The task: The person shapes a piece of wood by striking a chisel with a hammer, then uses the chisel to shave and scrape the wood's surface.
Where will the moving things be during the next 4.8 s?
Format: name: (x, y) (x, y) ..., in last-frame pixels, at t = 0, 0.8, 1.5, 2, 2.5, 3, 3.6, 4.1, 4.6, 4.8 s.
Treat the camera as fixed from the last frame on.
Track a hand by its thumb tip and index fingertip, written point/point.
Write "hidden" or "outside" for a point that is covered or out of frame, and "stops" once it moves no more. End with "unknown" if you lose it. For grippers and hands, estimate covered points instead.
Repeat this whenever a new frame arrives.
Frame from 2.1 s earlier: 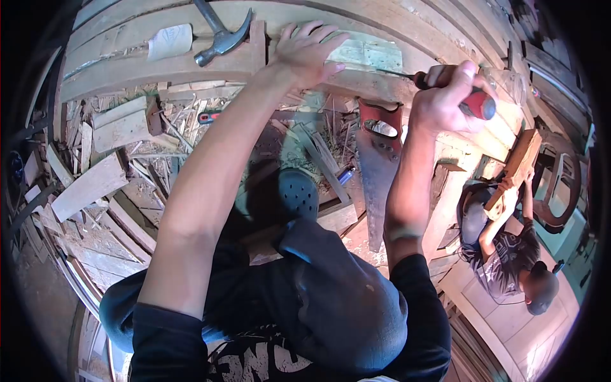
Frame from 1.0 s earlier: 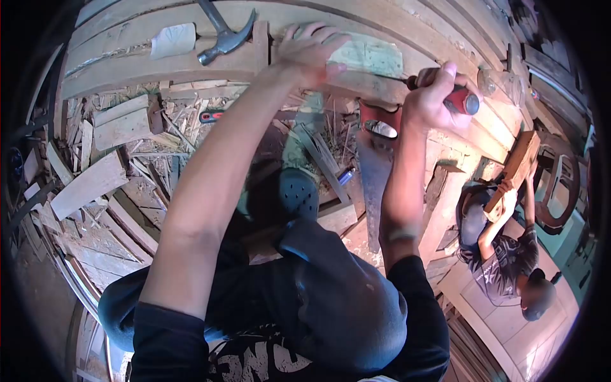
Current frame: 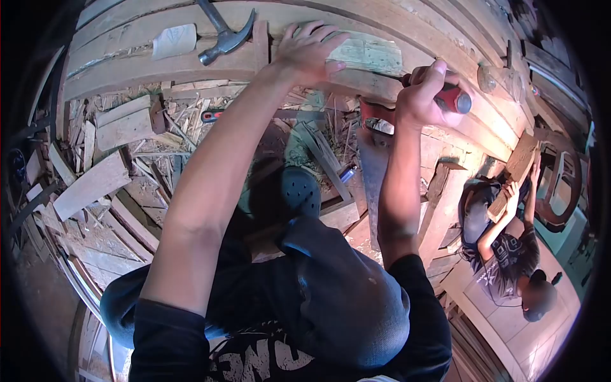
red and black handled chisel: (418, 83) (428, 91) (429, 80) (430, 75) (420, 77) (412, 72) (410, 59) (420, 54) (437, 55) (433, 53)
claw hammer: (214, 15) (214, 15) (214, 15) (214, 15) (206, 6) (213, 0) (481, 14) (442, 95) (438, 106) (436, 105)
left hand: (341, 62)/(345, 32) (340, 62)/(345, 31) (341, 66)/(346, 33) (419, 98)/(425, 77) (411, 96)/(423, 71) (407, 92)/(414, 73) (414, 82)/(417, 71) (448, 75)/(438, 71) (459, 69)/(442, 68) (455, 68)/(440, 69)
right hand: (448, 66)/(446, 81) (458, 76)/(460, 92) (456, 57)/(456, 76) (452, 57)/(461, 64) (192, 31)/outside (204, 8)/(204, 7) (493, 39)/(493, 46) (443, 94)/(449, 110) (442, 88)/(444, 106) (442, 96)/(444, 105)

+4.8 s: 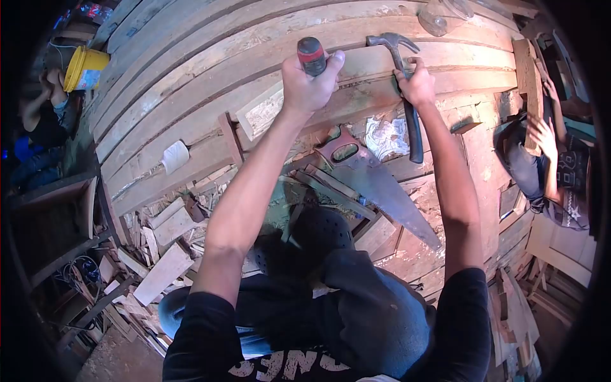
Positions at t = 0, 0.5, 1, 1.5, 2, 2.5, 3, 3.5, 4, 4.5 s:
red and black handled chisel: (313, 63) (309, 63) (320, 63) (303, 67) (302, 75) (314, 74) (321, 74) (318, 75) (283, 63) (290, 66)
claw hammer: (406, 84) (407, 86) (406, 89) (440, 83) (428, 94) (452, 94) (433, 98) (423, 97) (469, 108) (468, 137)
left hand: (341, 56)/(330, 69) (335, 51)/(325, 64) (340, 53)/(331, 63) (331, 55)/(323, 70) (331, 60)/(322, 77) (339, 61)/(333, 76) (346, 64)/(340, 70) (340, 63)/(334, 70) (307, 43)/(300, 59) (311, 40)/(303, 58)
right hand: (393, 75)/(404, 81) (399, 94)/(416, 105) (397, 101)/(402, 116) (430, 119)/(430, 134) (418, 130)/(419, 141) (438, 148)/(441, 150) (458, 183)/(473, 176) (444, 174)/(460, 168) (459, 180)/(471, 177) (458, 199)/(463, 202)

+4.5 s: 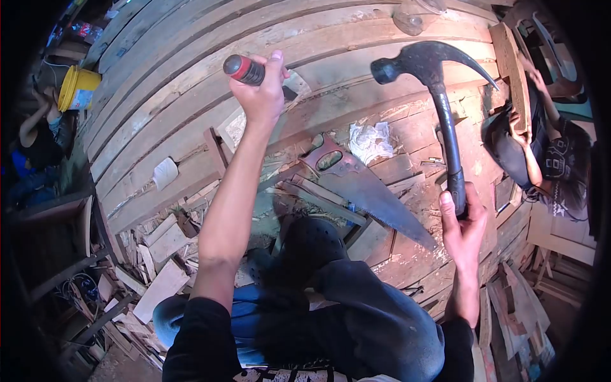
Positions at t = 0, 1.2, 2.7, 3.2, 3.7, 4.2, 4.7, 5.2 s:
red and black handled chisel: (260, 77) (132, 149) (157, 182) (152, 178) (147, 174) (141, 170) (145, 154) hidden
claw hammer: (447, 129) (386, 126) (338, 162) (336, 170) (347, 153) (380, 122) (375, 120) (347, 161)
left hand: (278, 51)/(271, 68) (284, 96)/(279, 111) (289, 92)/(285, 81) (294, 82)/(287, 85) (297, 83)/(293, 86) (282, 77)/(280, 97) (290, 79)/(286, 97) (308, 96)/(294, 84)
right hand: (441, 192)/(447, 195) (400, 189)/(409, 188) (381, 206)/(403, 190) (373, 206)/(396, 185) (386, 198)/(409, 181) (397, 193)/(424, 175) (393, 186)/(416, 167) (385, 203)/(411, 182)

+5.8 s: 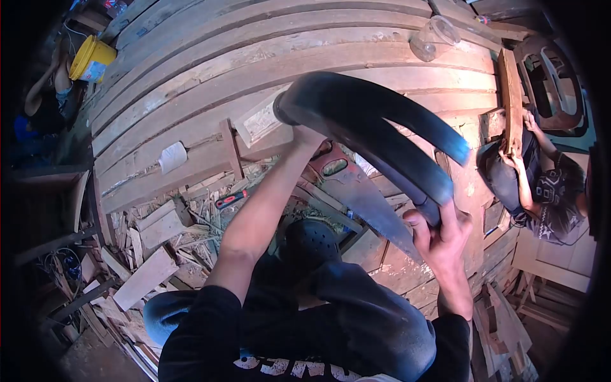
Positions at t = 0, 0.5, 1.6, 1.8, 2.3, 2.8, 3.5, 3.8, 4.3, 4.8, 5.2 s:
red and black handled chisel: hidden (280, 101) (200, 132) (205, 129) (192, 96) stops
claw hammer: (399, 177) (409, 140) (373, 106) stops
pale flat wood piece: (265, 118) (265, 118) (265, 118) (265, 118) (268, 116) (265, 110) (280, 116) (277, 115) (277, 118) stops
long gray sanding block: (327, 208) (327, 208) (327, 208) (327, 208) (311, 194) (304, 177) (295, 133) (296, 123) (302, 119) (288, 123) (311, 112)
left hand: (333, 90)/(326, 106) (290, 77)/(288, 94) (157, 139)/(178, 132) (171, 137)/(190, 132) (273, 129)/(241, 110) (278, 121)/(261, 102) (277, 133)/(268, 114) (271, 130)/(267, 113) (269, 135)/(269, 115) stops
right hand: (398, 212)/(421, 194) (407, 199)/(418, 190) (361, 146)/(376, 137) (326, 198)/(333, 187) (324, 210)/(334, 204) (325, 196)/(334, 178) (328, 159)/(317, 129) (340, 147)/(323, 115) (342, 144)/(326, 113) (342, 144)/(321, 110) (343, 143)/(331, 110)

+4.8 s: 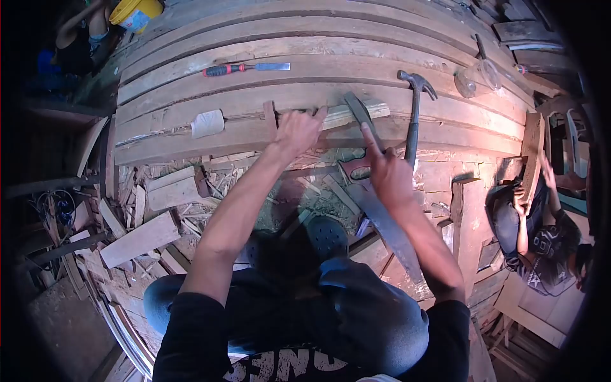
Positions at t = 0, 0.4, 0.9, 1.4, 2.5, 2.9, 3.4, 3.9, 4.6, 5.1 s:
long gray sanding block: (365, 122) (385, 119) (375, 128) (408, 139) (379, 124) (343, 143) (352, 134) (352, 135) (336, 124) (368, 99)
left hand: (317, 129)/(321, 108) (316, 129)/(320, 110) (318, 130)/(323, 108) (309, 128)/(315, 107) (322, 136)/(313, 119) (323, 133)/(315, 117) (321, 134)/(313, 118) (321, 136)/(312, 120) (322, 134)/(313, 117) (318, 134)/(312, 115)
right hand: (384, 153)/(376, 118) (385, 153)/(384, 120) (397, 149)/(393, 114) (403, 167)/(420, 139) (376, 167)/(365, 134) (379, 155)/(371, 120) (371, 158)/(367, 126) (370, 150)/(367, 120) (354, 155)/(363, 151) (378, 129)/(388, 131)

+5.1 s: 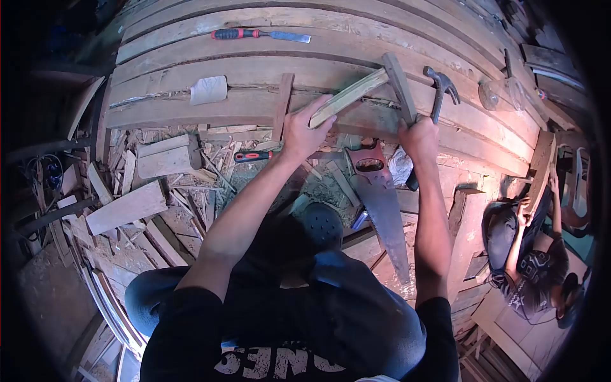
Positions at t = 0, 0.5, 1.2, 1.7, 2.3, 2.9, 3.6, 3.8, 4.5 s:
pale flat wood piece: (347, 96) (356, 100) (360, 103) (390, 134) (408, 196) (390, 184) (379, 188) (378, 166) (386, 146)
long gray sanding block: (401, 91) (363, 118) (424, 112) (465, 162) (401, 215) (392, 202) (373, 218) (365, 202) (378, 173)
left hand: (333, 117)/(329, 95) (335, 118)/(331, 98) (337, 112)/(329, 93) (335, 97)/(331, 85) (376, 250)/(424, 201) (391, 207)/(394, 169) (392, 207)/(403, 165) (387, 190)/(400, 146) (387, 164)/(414, 135)
right hand: (397, 123)/(407, 127) (401, 134)/(407, 137) (411, 141)/(427, 131) (433, 186)/(439, 171) (407, 235)/(423, 205) (405, 228)/(406, 220) (390, 239)/(393, 232) (389, 233)/(400, 224) (403, 197)/(421, 192)

